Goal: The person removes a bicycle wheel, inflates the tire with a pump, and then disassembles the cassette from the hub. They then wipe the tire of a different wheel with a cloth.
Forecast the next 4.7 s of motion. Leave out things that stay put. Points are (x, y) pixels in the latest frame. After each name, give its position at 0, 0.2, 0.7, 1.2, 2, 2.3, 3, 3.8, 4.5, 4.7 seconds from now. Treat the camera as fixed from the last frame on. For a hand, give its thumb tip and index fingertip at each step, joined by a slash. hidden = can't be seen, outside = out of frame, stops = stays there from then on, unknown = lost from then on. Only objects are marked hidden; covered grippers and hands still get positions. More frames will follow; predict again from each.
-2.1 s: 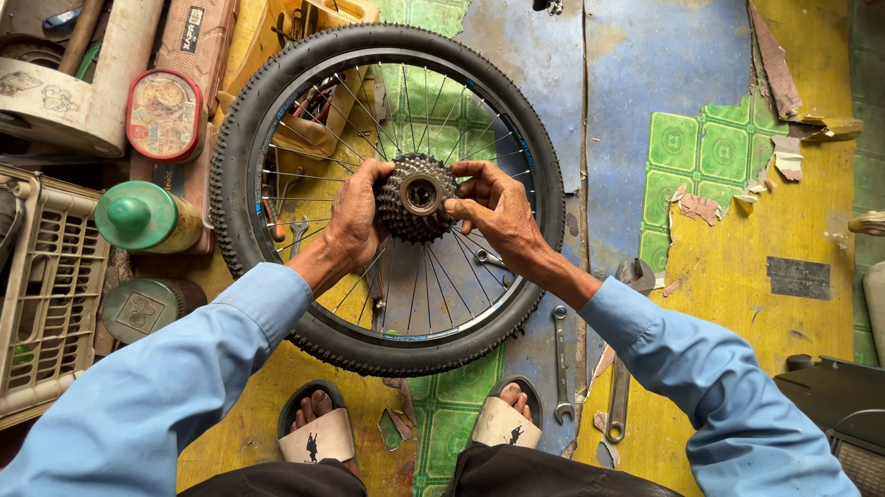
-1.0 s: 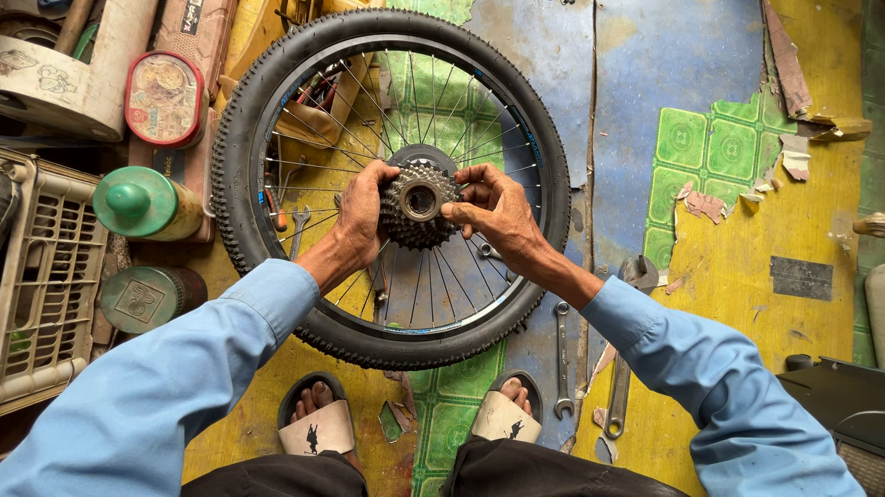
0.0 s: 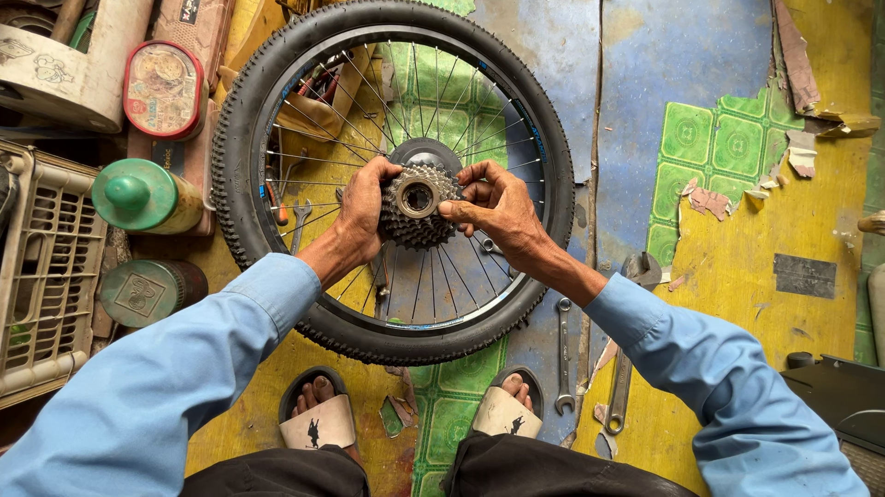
left hand: (395, 166)/(408, 178) (394, 166)/(407, 178) (392, 162)/(402, 173) (392, 160)/(405, 172) (401, 166)/(420, 174) (396, 166)/(415, 174) (395, 167)/(410, 175) (411, 173)/(419, 183) (415, 180)/(420, 192) (404, 175)/(413, 183)

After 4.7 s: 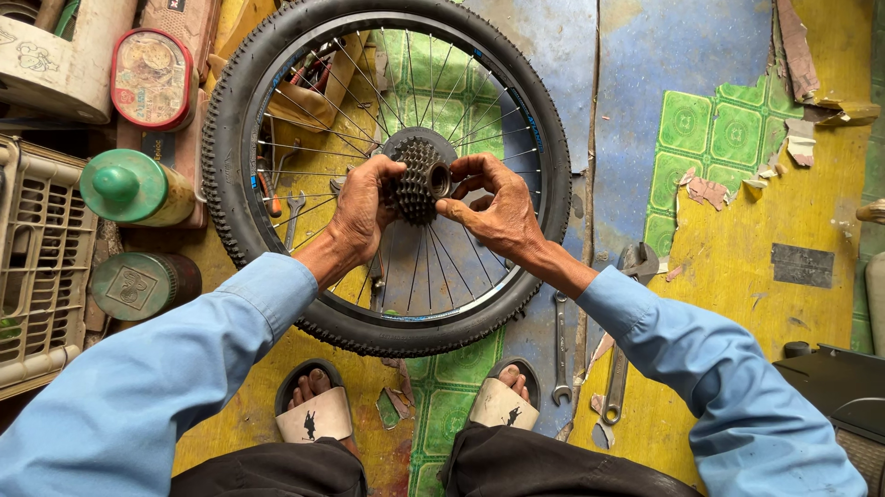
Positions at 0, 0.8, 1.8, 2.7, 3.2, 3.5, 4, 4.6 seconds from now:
dark metal sprocket cassette: (420, 181) (418, 186) (431, 191) (425, 189) (428, 186) (427, 187) (450, 182) (482, 189)
left hand: (397, 165)/(406, 174) (388, 165)/(400, 169) (402, 176)/(416, 182) (391, 170)/(405, 175) (396, 176)/(409, 179) (403, 180)/(413, 186) (436, 192)/(446, 193) (444, 185)/(438, 174)
right hand: (439, 209)/(452, 172) (441, 203)/(450, 176) (444, 197)/(463, 166) (449, 193)/(460, 161) (449, 202)/(462, 159) (455, 200)/(465, 157) (437, 217)/(448, 158) (526, 136)/(456, 165)

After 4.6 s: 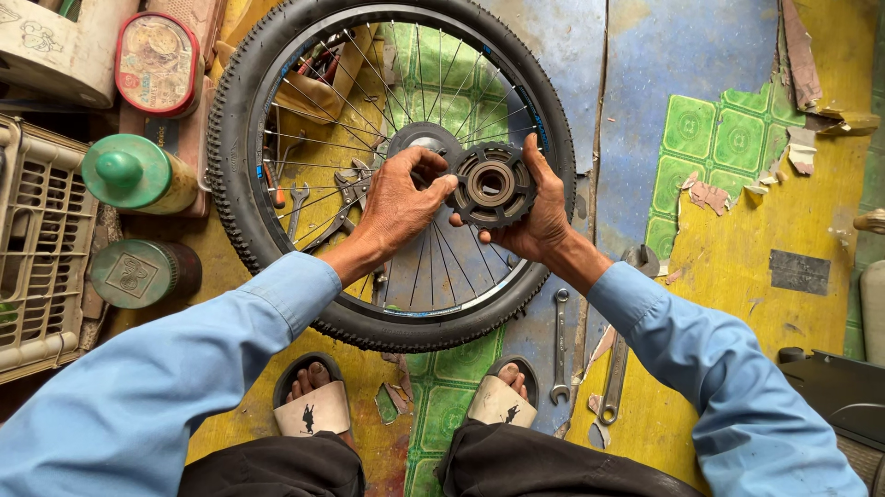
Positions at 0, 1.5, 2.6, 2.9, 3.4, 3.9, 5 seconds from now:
dark metal sprocket cassette: (491, 185) (477, 202) (478, 201) (476, 200) (468, 202) (455, 194) (453, 191)
left hand: (453, 179)/(447, 169) (455, 200)/(439, 184) (452, 198)/(441, 184) (451, 197)/(441, 184) (456, 198)/(437, 180) (453, 185)/(424, 161) (421, 144)/(453, 168)
right hand: (538, 134)/(465, 160) (511, 153)/(451, 180) (516, 147)/(449, 177) (513, 144)/(447, 179) (505, 151)/(444, 178) (488, 165)/(443, 173) (430, 239)/(479, 138)

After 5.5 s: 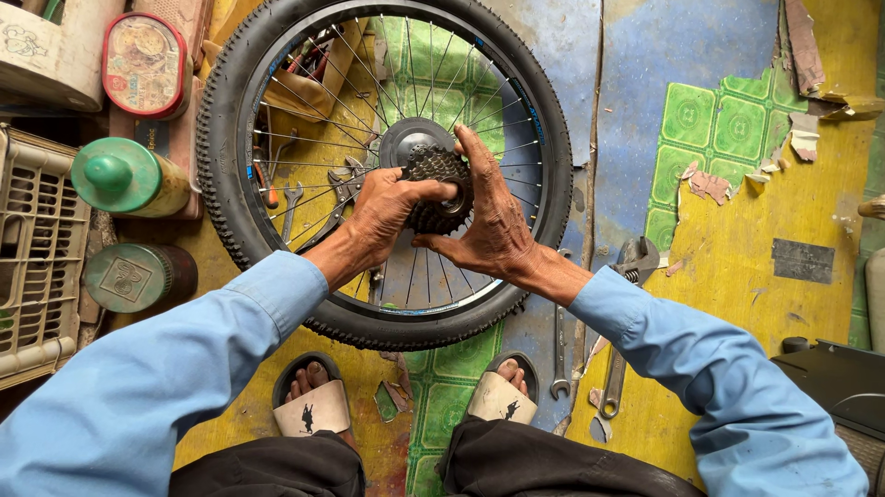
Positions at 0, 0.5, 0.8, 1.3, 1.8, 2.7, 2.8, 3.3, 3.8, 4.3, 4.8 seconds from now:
dark metal sprocket cassette: (438, 191) (432, 179) (425, 188) stops
left hand: (442, 186)/(446, 182) (426, 182)/(429, 176) (407, 155)/(421, 172) (402, 158)/(416, 173) (402, 159)/(414, 170) (400, 164)/(414, 175) (400, 163)/(413, 174) (396, 163)/(404, 170) (398, 162)/(406, 171) (407, 161)/(414, 178) (408, 159)/(412, 177)
right hand: (420, 245)/(466, 134) (430, 218)/(456, 147) (428, 222)/(451, 153) (428, 222)/(450, 155) (423, 223)/(451, 155) (422, 225)/(447, 165) (422, 227)/(447, 164) (419, 234)/(445, 161) (422, 233)/(445, 160) stops

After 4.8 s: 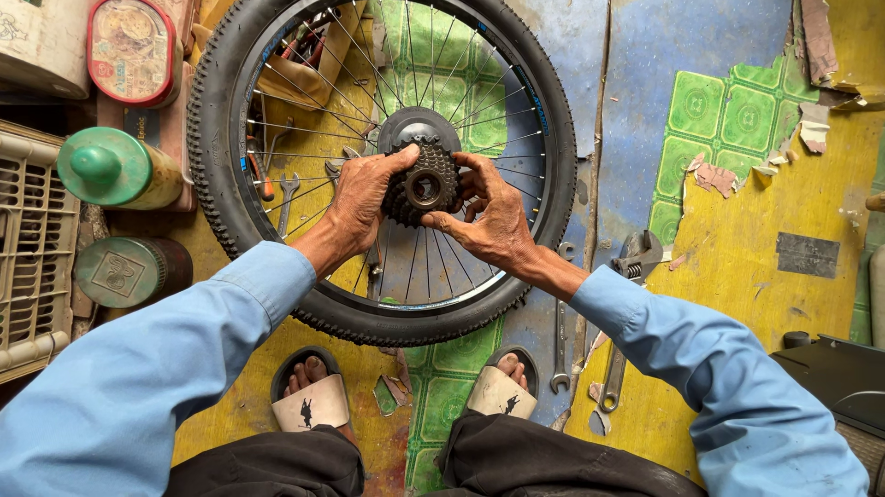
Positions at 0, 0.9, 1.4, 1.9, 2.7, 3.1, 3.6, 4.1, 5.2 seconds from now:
dark metal sprocket cassette: (420, 185) (418, 191) (419, 193) (419, 201) (422, 205) (420, 179) (426, 165) (449, 204) (641, 171)
left hand: (409, 152)/(413, 169) (404, 151)/(413, 169) (404, 153)/(416, 170) (404, 156)/(418, 170) (411, 164)/(418, 178) (415, 142)/(421, 153) (413, 121)/(424, 137) (445, 169)/(451, 188) (511, 181)/(514, 195)
right hand: (426, 222)/(451, 157) (425, 226)/(425, 194) (427, 232)/(423, 203) (422, 232)/(421, 195) (428, 238)/(421, 201) (563, 133)/(571, 116) (597, 213)/(602, 210) (470, 244)/(503, 163) (616, 192)/(664, 150)

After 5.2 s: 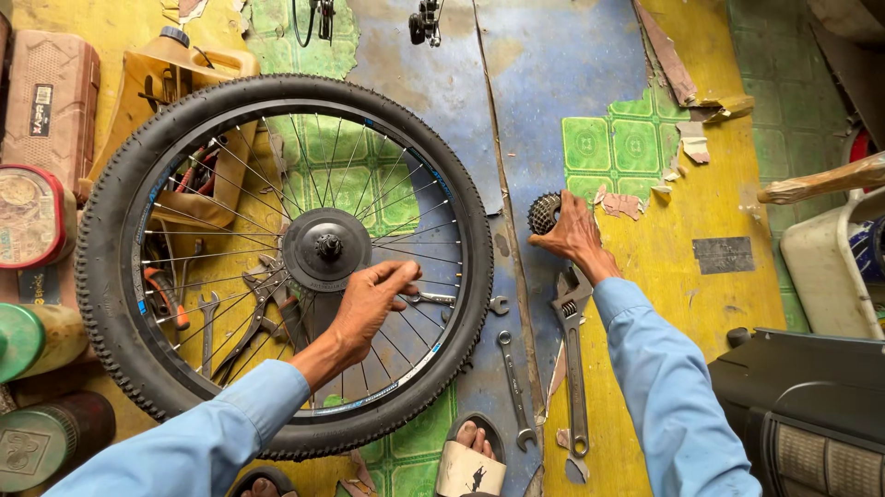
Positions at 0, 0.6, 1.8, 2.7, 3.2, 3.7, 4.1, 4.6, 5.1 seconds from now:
left hand: (410, 266)/(421, 274) (371, 251)/(399, 263) unknown
right hand: (530, 240)/(563, 193) (511, 194)/(523, 176) outside unknown

